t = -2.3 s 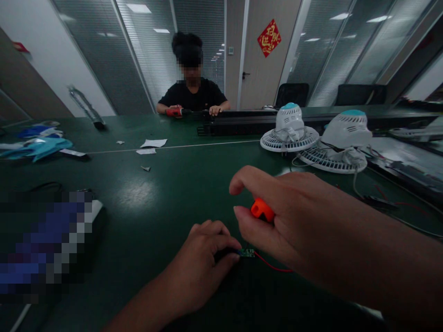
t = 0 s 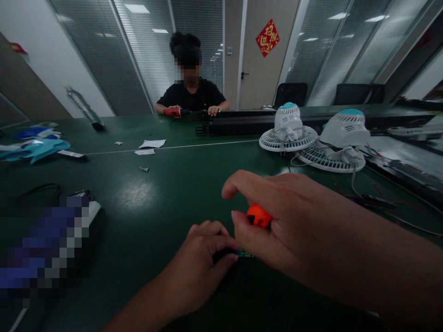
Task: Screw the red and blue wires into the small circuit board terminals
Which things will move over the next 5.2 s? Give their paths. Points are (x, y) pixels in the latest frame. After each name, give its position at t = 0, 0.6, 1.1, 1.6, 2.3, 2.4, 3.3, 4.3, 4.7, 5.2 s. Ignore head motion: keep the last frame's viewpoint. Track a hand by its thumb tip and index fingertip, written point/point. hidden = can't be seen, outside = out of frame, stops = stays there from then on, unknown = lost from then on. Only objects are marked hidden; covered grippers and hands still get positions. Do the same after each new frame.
right hand: (191, 216)/(183, 206) (185, 211)/(189, 208) (185, 203)/(183, 192) (189, 209)/(182, 190) (187, 209)/(180, 197) (185, 210)/(184, 204) (187, 211)/(182, 200) (191, 218)/(181, 197) (194, 221)/(185, 202) (196, 220)/(186, 206)

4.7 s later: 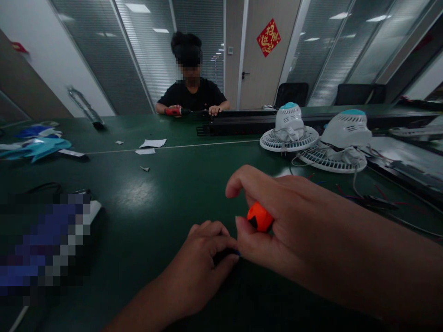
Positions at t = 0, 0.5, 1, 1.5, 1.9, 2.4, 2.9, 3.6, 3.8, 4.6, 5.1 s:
left hand: (188, 255)/(198, 256) (189, 258)/(197, 253) (192, 247)/(204, 246) (199, 243)/(209, 252) (203, 244)/(213, 251) (203, 244)/(209, 254) (201, 244)/(212, 254) (187, 261)/(192, 255) stops
right hand: (195, 221)/(186, 201) (197, 221)/(187, 206) (196, 222)/(191, 209) (192, 211)/(196, 205) (178, 204)/(198, 205) (189, 209)/(203, 211) (194, 217)/(204, 217) (199, 217)/(217, 224) (196, 213)/(216, 221) (191, 209)/(197, 204) (195, 217)/(204, 211)

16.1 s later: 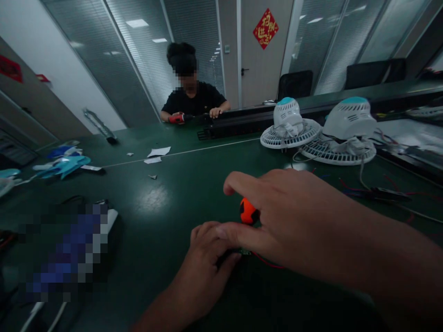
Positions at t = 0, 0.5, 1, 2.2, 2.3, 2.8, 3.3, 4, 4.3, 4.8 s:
orange and black screwdriver: (249, 212) (258, 187) (252, 177) (251, 182) (251, 182) (250, 179) (250, 182) (254, 178) (273, 155) (285, 141)
small circuit board with red and blue wires: (244, 252) (237, 222) (224, 209) (225, 207) (225, 208) (225, 209) (224, 210) (224, 211) (218, 198) (215, 182)
left hand: (188, 252)/(197, 247) (180, 235)/(188, 231) (171, 226)/(176, 221) (170, 222)/(175, 216) (170, 222)/(176, 216) (170, 222)/(176, 216) (170, 222)/(176, 217) (171, 224)/(176, 219) (163, 207)/(167, 205) (161, 194)/(170, 190)
right hand: (179, 220)/(193, 205) (190, 191)/(189, 180) (181, 187)/(195, 192) (192, 183)/(190, 182) (193, 185)/(191, 182) (178, 180)/(188, 183) (195, 183)/(192, 183) (194, 181)/(190, 174) (209, 157)/(208, 162) (221, 142)/(219, 153)

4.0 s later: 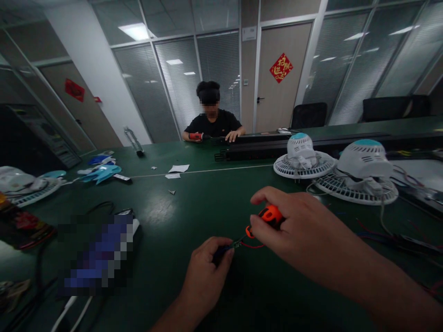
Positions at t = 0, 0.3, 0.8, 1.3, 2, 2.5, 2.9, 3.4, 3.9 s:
orange and black screwdriver: (265, 219) (283, 200) (294, 189) (292, 190) (298, 188) (297, 188) (300, 188) (306, 187) (310, 186)
small circuit board with red and blue wires: (236, 244) (230, 230) (228, 212) (227, 215) (224, 213) (222, 214) (228, 216) (230, 214) (229, 202)
left hand: (182, 250)/(188, 245) (176, 230)/(180, 230) (174, 217)/(183, 214) (179, 213)/(179, 200) (178, 202)/(179, 202) (174, 201)/(175, 202) (177, 209)/(179, 209) (179, 217)/(185, 216) (178, 199)/(181, 201)
right hand: (210, 214)/(206, 205) (224, 194)/(223, 197) (236, 181)/(233, 189) (234, 181)/(233, 190) (239, 179)/(237, 189) (239, 177)/(236, 189) (238, 178)/(236, 187) (241, 175)/(239, 186) (245, 172)/(243, 185)

